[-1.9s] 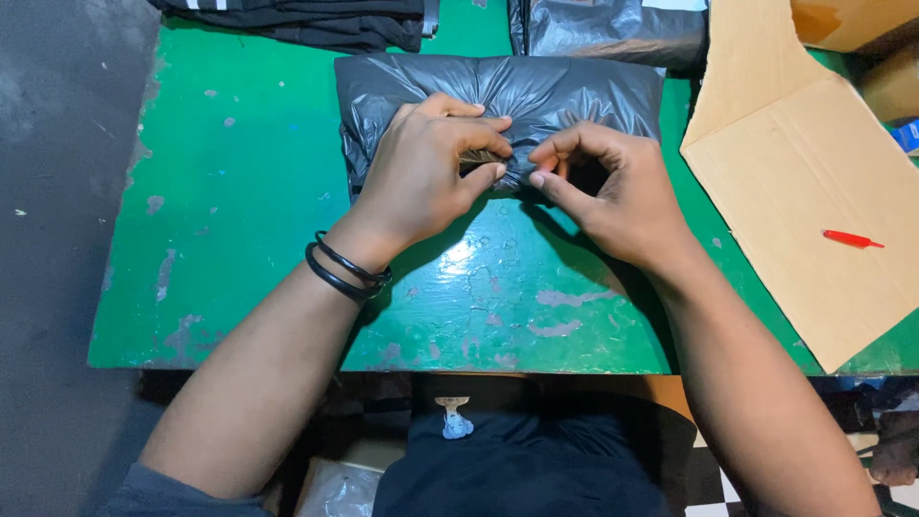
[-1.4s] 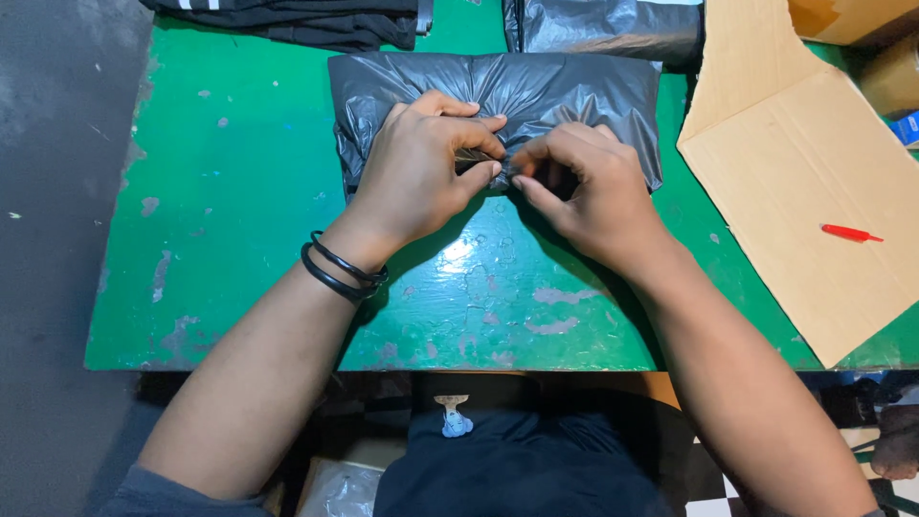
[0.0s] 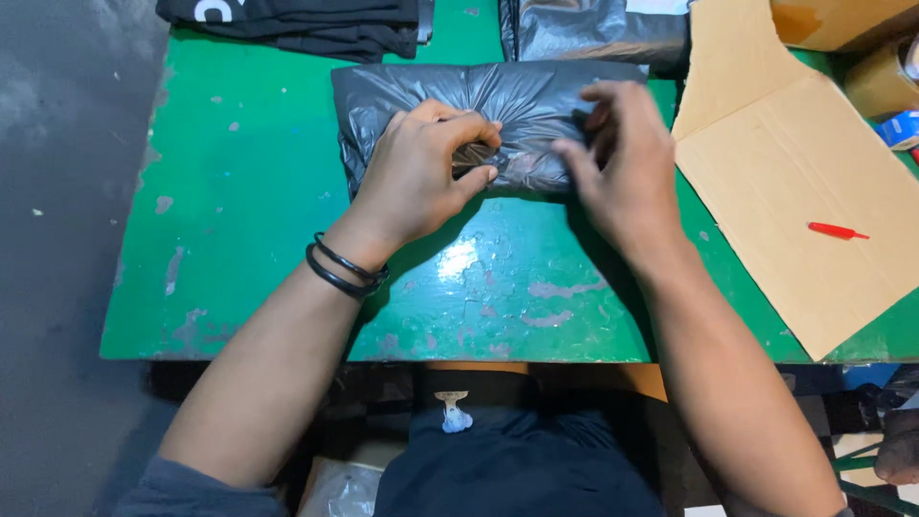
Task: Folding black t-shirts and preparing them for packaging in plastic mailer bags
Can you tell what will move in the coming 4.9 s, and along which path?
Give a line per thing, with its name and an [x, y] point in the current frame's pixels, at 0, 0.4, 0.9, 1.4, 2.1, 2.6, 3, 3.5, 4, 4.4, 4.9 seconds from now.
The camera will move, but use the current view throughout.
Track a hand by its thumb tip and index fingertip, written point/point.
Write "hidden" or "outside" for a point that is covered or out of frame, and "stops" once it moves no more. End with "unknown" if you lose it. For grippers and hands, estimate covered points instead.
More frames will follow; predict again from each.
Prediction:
black plastic-wrapped package: [491, 124] [492, 121] [512, 122] [492, 126] [495, 128] [493, 125] [488, 126] [482, 127] [480, 130] [483, 127] [489, 146]
left hand: [494, 173]/[496, 144] [491, 151]/[481, 102] [436, 124]/[418, 65] [505, 113]/[471, 54] [501, 111]/[457, 64] [505, 110]/[460, 70] [501, 114]/[463, 62] [513, 134]/[499, 72] [464, 111]/[421, 67] [488, 132]/[471, 71] [441, 126]/[377, 99]
right hand: [551, 144]/[582, 100] [565, 143]/[580, 101] [620, 119]/[634, 59] [543, 96]/[562, 39] [540, 104]/[553, 53] [543, 106]/[550, 60] [542, 110]/[554, 61] [528, 121]/[531, 69] [532, 122]/[539, 67] [533, 128]/[541, 73] [574, 128]/[622, 82]

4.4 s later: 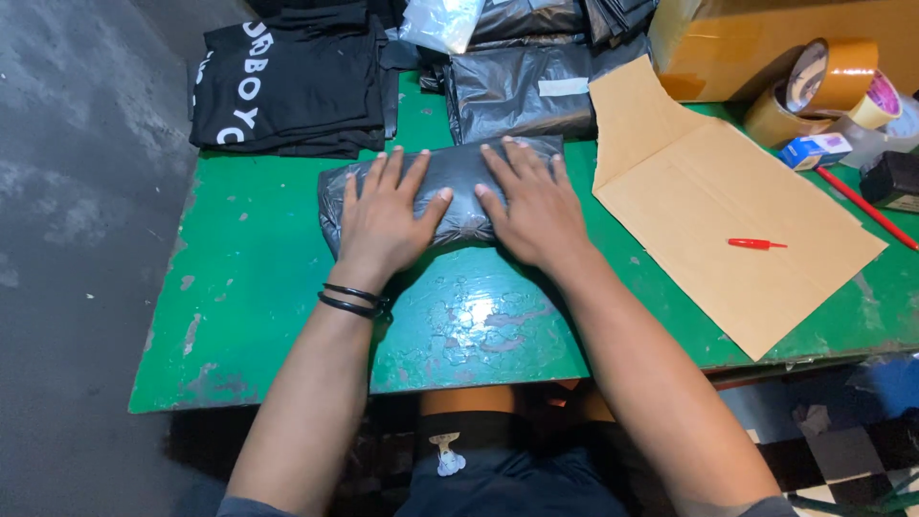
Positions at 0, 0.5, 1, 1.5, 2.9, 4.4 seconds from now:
black plastic-wrapped package: [445, 195] [454, 210] [451, 213] [487, 104] [541, 67] [539, 74]
left hand: [444, 198]/[427, 155] [406, 198]/[357, 184] [442, 192]/[410, 173] [545, 133]/[512, 65] [555, 113]/[573, 65] [334, 159]/[325, 135]
right hand: [479, 191]/[482, 150] [520, 188]/[555, 149] [511, 182]/[549, 120] [588, 120]/[634, 49] [586, 129]/[609, 70] [472, 225]/[471, 211]

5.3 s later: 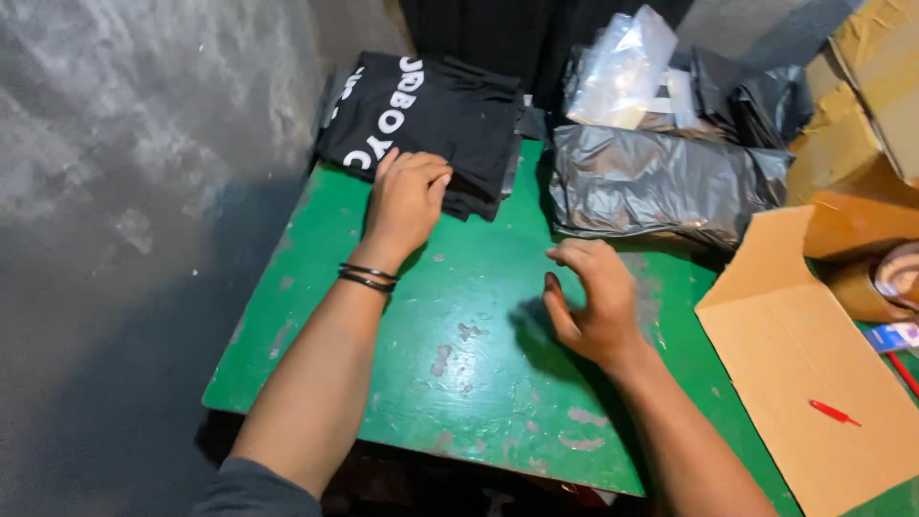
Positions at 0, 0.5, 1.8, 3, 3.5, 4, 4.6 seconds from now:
black t-shirt with white lettering: [424, 126] [427, 134] [436, 151] [455, 182] [474, 199] stops
flat folded gray plastic mailer bag: hidden hidden hidden [435, 283] [473, 311] stops
left hand: [449, 176]/[453, 175] [454, 189]/[453, 182] [421, 204]/[411, 180] [468, 208]/[464, 180] [463, 201]/[449, 166] [483, 264]/[491, 225] [488, 225]/[495, 199]
right hand: [547, 277]/[547, 250] [535, 287]/[528, 255] [518, 287]/[511, 255] [479, 256]/[486, 246] [512, 262]/[508, 218] [519, 245]/[518, 228] [517, 259]/[512, 228]

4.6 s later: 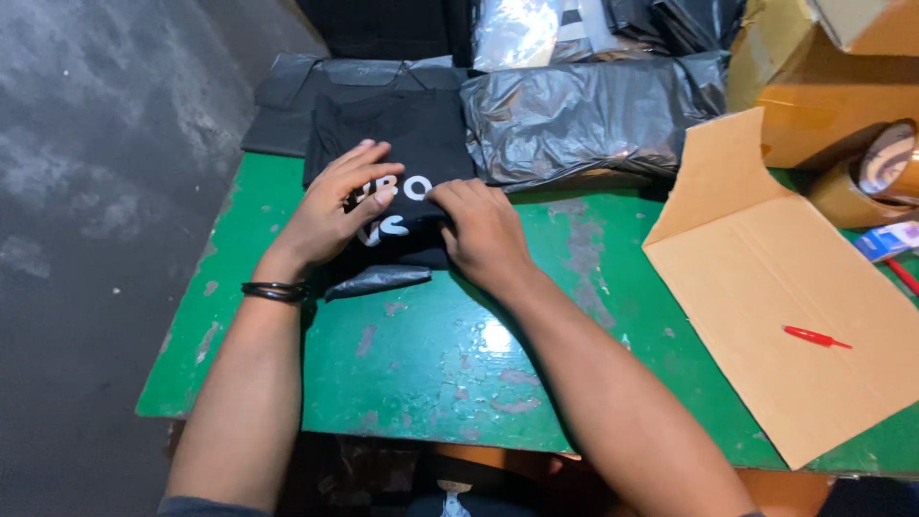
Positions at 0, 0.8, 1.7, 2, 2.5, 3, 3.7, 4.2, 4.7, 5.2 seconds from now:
black t-shirt with white lettering: [391, 169] [389, 162] [437, 209] [449, 215] [589, 272] [598, 275] [595, 273] [597, 275] [592, 279] [512, 270]
plain black folded t-shirt: [395, 258] [395, 258] [395, 258] [367, 215] [406, 192] [410, 191] [365, 130] [356, 121] stops
flat folded gray plastic mailer bag: [376, 280] [376, 280] [376, 280] [376, 280] [376, 280] [376, 280] [350, 228] [314, 214] stops
left hand: [393, 197]/[402, 169] [338, 224]/[377, 170] [383, 170]/[394, 174] [350, 161]/[350, 144] [386, 183]/[332, 167] [398, 192]/[367, 155] [390, 155]/[358, 107] [415, 198]/[392, 149] [517, 250]/[515, 182] [441, 220]/[442, 176]
right hand: [446, 228]/[430, 196] [449, 222]/[437, 185] [456, 211]/[501, 151] [503, 192]/[498, 142] [595, 211]/[605, 164] [515, 261]/[509, 220] [513, 261]/[509, 224] [513, 265]/[511, 225] [538, 230]/[538, 202] [541, 241]/[540, 202]

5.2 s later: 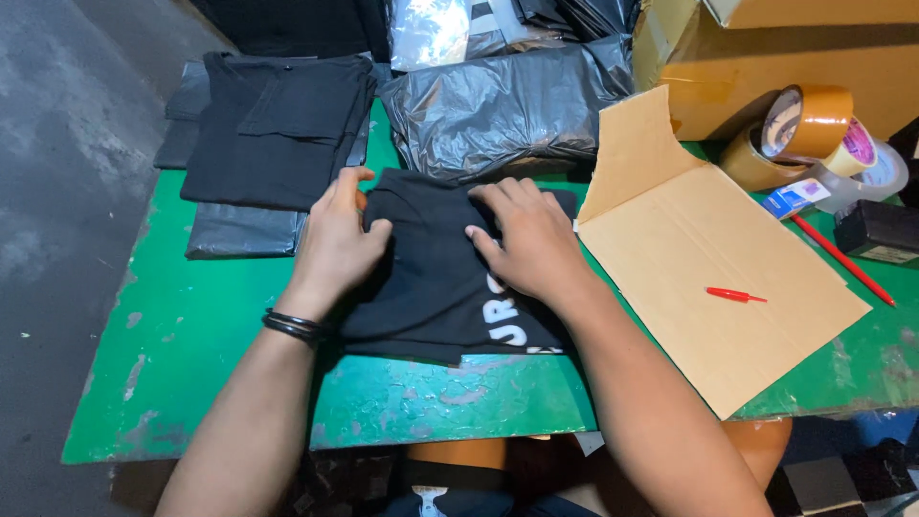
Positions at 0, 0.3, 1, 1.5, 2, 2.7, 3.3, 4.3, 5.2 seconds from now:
black t-shirt with white lettering: [452, 266] [452, 267] [460, 283] [458, 279] [456, 279] [444, 282] [443, 284] [457, 271] [456, 266]
left hand: [377, 223]/[372, 178] [403, 226]/[384, 172] [407, 244]/[384, 181] [392, 216]/[373, 202] [388, 208]/[387, 188] [408, 203]/[407, 175] [425, 219]/[436, 196] [430, 352]/[420, 312] [427, 353]/[415, 343]
right hand: [476, 234]/[471, 196] [469, 239]/[462, 195] [470, 236]/[469, 190] [464, 244]/[458, 199] [480, 229]/[477, 176] [449, 245]/[435, 170] [467, 222]/[463, 216] [498, 363]/[503, 329] [500, 343]/[504, 343]

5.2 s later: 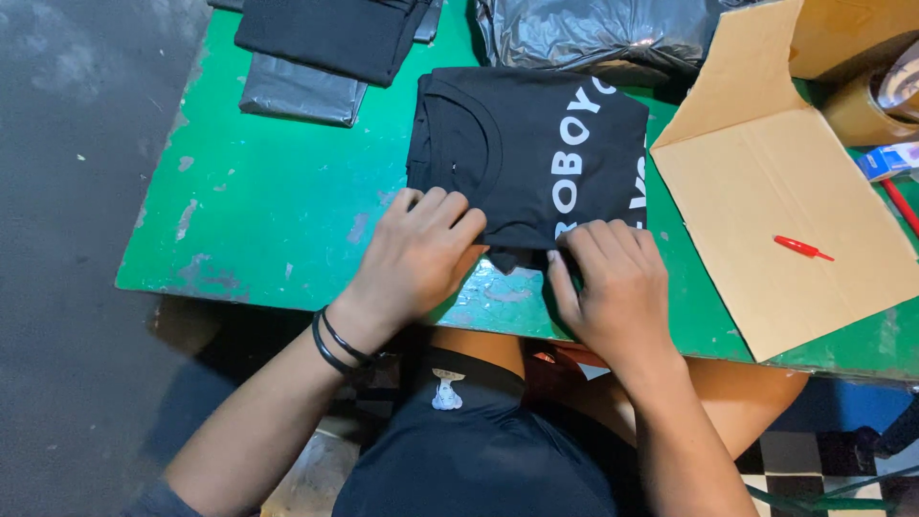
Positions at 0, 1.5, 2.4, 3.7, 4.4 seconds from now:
black t-shirt with white lettering: [528, 161] [477, 237] [480, 240] [564, 179] [578, 180]
left hand: [479, 247]/[471, 234] [391, 209]/[385, 201] [405, 221]/[402, 206] [527, 206]/[535, 183] [601, 188]/[604, 199]
right hand: [558, 248]/[562, 249] [431, 110]/[424, 93] [439, 125]/[422, 100] [659, 277]/[693, 275] [651, 253]/[667, 249]

